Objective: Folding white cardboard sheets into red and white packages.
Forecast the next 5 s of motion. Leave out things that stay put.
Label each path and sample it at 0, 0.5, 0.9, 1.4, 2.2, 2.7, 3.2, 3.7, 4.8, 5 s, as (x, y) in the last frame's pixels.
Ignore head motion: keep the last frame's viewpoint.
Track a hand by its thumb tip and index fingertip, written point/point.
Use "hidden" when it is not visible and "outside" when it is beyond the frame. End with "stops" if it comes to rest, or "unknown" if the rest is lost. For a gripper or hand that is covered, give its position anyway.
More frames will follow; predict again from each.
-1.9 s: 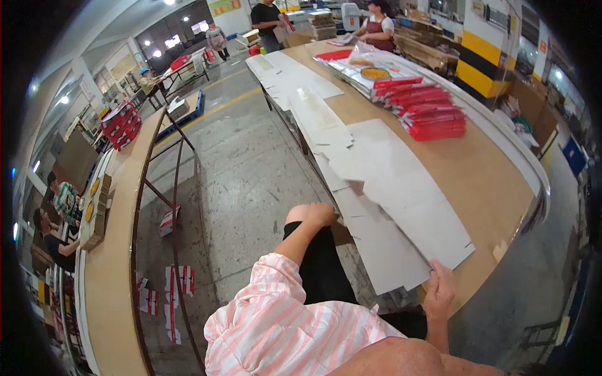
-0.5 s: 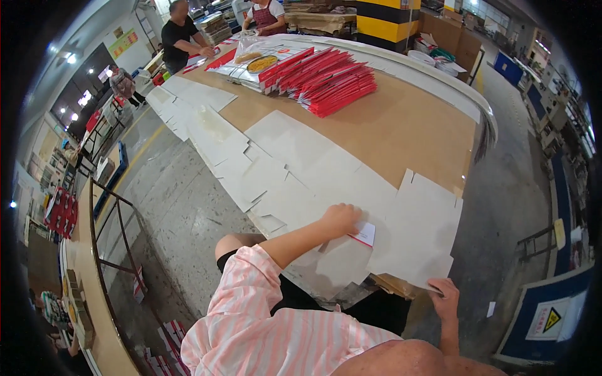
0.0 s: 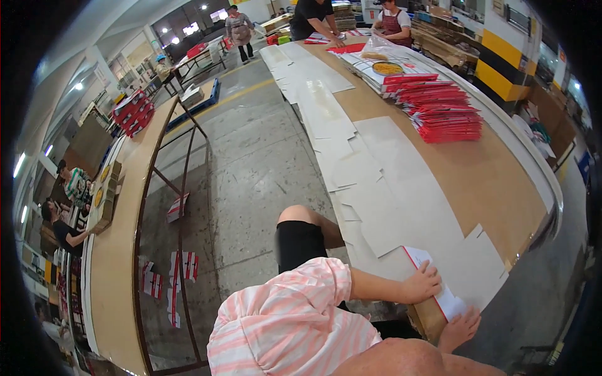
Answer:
red and white carton blank: (461, 273) (494, 300) (480, 265) (461, 271) (459, 267) (462, 266) (462, 266) (462, 265) (496, 205) (484, 193)
left hand: (429, 289)/(437, 281) (433, 305)/(449, 303) (412, 306)/(423, 297) (394, 239)/(392, 226) (384, 212)/(384, 204) (399, 241)/(403, 234) (404, 263)/(416, 247) (404, 264)/(416, 248) (403, 257)/(415, 242) (416, 201)/(429, 190)
right hand: (461, 317)/(474, 308) (480, 317)/(495, 323) (451, 307)/(463, 293) (443, 309)/(450, 292) (439, 308)/(447, 292) (433, 307)/(447, 292) (422, 301)/(440, 289) (420, 301)/(436, 288) (493, 269)/(492, 260) (510, 229)/(511, 221)

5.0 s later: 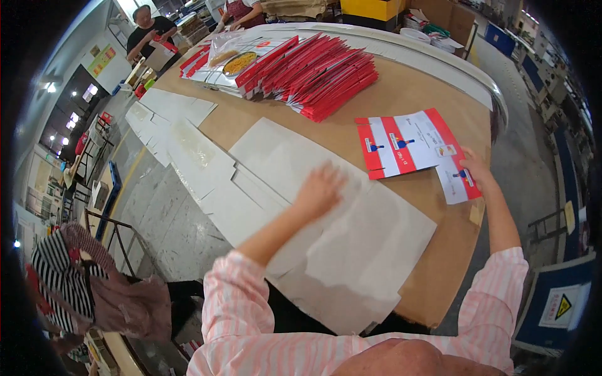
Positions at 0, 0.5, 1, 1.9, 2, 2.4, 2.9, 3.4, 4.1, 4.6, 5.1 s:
red and white carton blank: (414, 147) (396, 123) (392, 127) (354, 109) stops
red and white carton blank: hidden hidden hidden hidden hidden (343, 232) (346, 248) (356, 230) (395, 231) (425, 256) (430, 260)
left hand: (338, 201)/(346, 179) (316, 115)/(320, 108) (315, 116)/(319, 108) (322, 117)/(326, 110) (317, 139)/(324, 127) (247, 246)/(243, 231) (250, 281)/(246, 270) (337, 317)/(339, 306) (350, 292)/(349, 282) (358, 299)/(371, 281) (354, 286)/(354, 277)
right hand: (461, 160)/(458, 149) (441, 128)/(437, 117) (448, 128)/(441, 116) (360, 107)/(366, 107) (368, 117)/(368, 124) (372, 318)/(357, 301) (374, 319)/(361, 307) (392, 291)/(388, 283) (448, 307)/(443, 303) (464, 312)/(460, 311) (454, 319)/(456, 309)

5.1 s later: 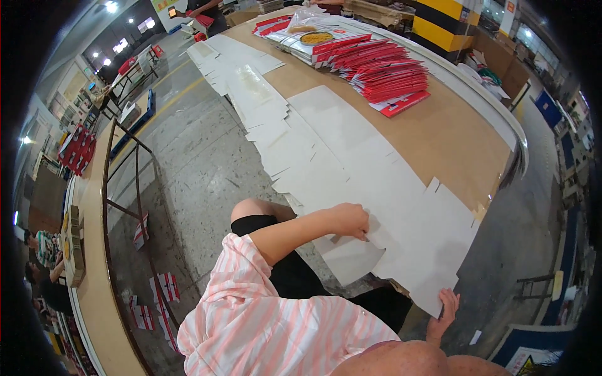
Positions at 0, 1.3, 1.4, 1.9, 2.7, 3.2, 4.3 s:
red and white carton blank: (428, 244) (429, 239) (430, 240) (434, 238) (459, 251) (439, 226) (429, 235)
left hand: (360, 238)/(361, 231) (375, 231)/(376, 227) (377, 232)/(377, 227) (380, 252)/(389, 247) (387, 244)/(398, 238) (389, 278)/(400, 271) (330, 203)/(337, 189)
right hand: (437, 304)/(442, 296) (430, 305)/(432, 294) (430, 305)/(433, 294) (430, 304)/(437, 292) (462, 298)/(477, 294) (424, 270)/(433, 255) (416, 277)/(429, 259)

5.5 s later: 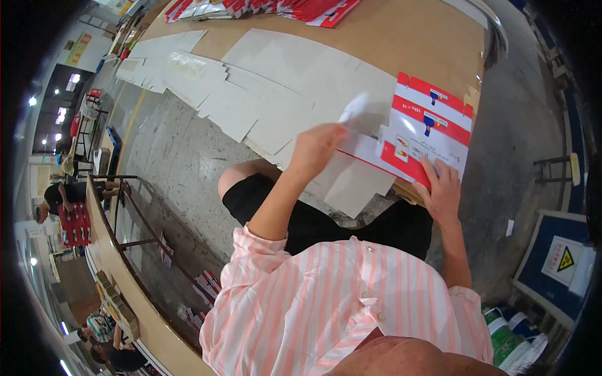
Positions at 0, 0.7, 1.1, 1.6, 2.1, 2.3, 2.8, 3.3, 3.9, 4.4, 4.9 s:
red and white carton blank: (421, 136) (425, 135) (443, 164) (401, 62) (368, 17) (351, 11) stops
red and white carton blank: hidden hidden hidden hidden hidden hidden (331, 117) (336, 93) (433, 139) (442, 132) (463, 144)
left hand: (336, 135)/(336, 131) (371, 151)/(379, 133) (392, 182)/(401, 167) (363, 159)/(368, 141) (368, 166)/(373, 146) (369, 163)/(373, 143) (339, 141)/(340, 126) (334, 172)/(319, 145) (356, 149)/(355, 139) (403, 160)/(403, 150) (386, 151)/(393, 140)
right hand: (420, 182)/(427, 160) (409, 182)/(419, 161) (411, 211)/(408, 203) (463, 96)/(457, 81) (373, 23)/(378, 16) (358, 16)/(361, 15) (374, 205)/(359, 182) (423, 153)/(420, 143) (458, 206)/(458, 197) (461, 177)/(477, 160) (484, 191)/(497, 186)

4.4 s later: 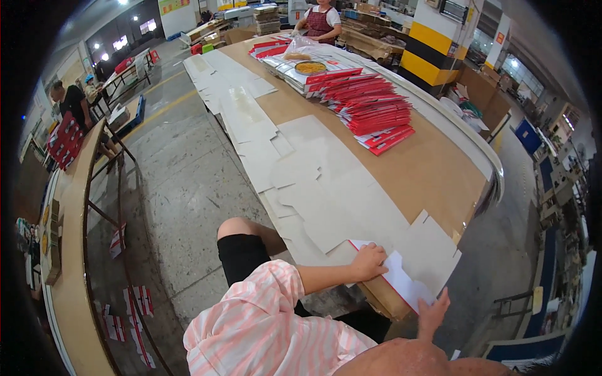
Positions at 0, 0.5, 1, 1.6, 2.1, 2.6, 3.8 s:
red and white carton blank: (420, 261) (433, 274) (417, 250) (402, 253) (407, 254) (404, 254) (403, 261)
left hand: (380, 275)/(383, 268) (369, 265)/(378, 258) (360, 295)/(373, 290) (341, 240)/(332, 229) (318, 233)/(325, 218) (320, 216)/(322, 231) (359, 252)/(369, 241)
right hand: (423, 300)/(441, 288) (440, 312)/(453, 311) (401, 290)/(408, 275) (399, 292)/(403, 275) (403, 292)/(408, 277) (397, 295)/(407, 279) (380, 296)/(392, 285)

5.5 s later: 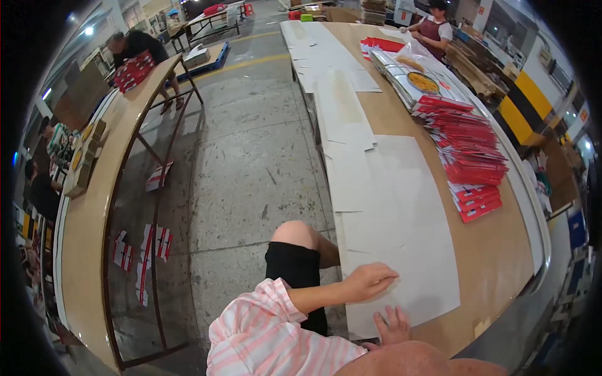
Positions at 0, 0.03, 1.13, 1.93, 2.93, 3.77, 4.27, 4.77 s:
red and white carton blank: (400, 273) (400, 273) (440, 337) (440, 334) (455, 328) (444, 312) (447, 312) (444, 317)
left hand: (391, 286)/(397, 279) (390, 283)/(397, 277) (394, 288)/(410, 290) (419, 295)/(413, 283) (422, 323)/(427, 316) (401, 349)/(412, 345) (424, 316)/(437, 299) (393, 289)/(391, 283)
right hand: (381, 335)/(385, 315) (375, 340)/(377, 319) outside outside/(414, 369) (436, 360)/(455, 351) (425, 341)/(439, 329) (428, 341)/(442, 334) unknown

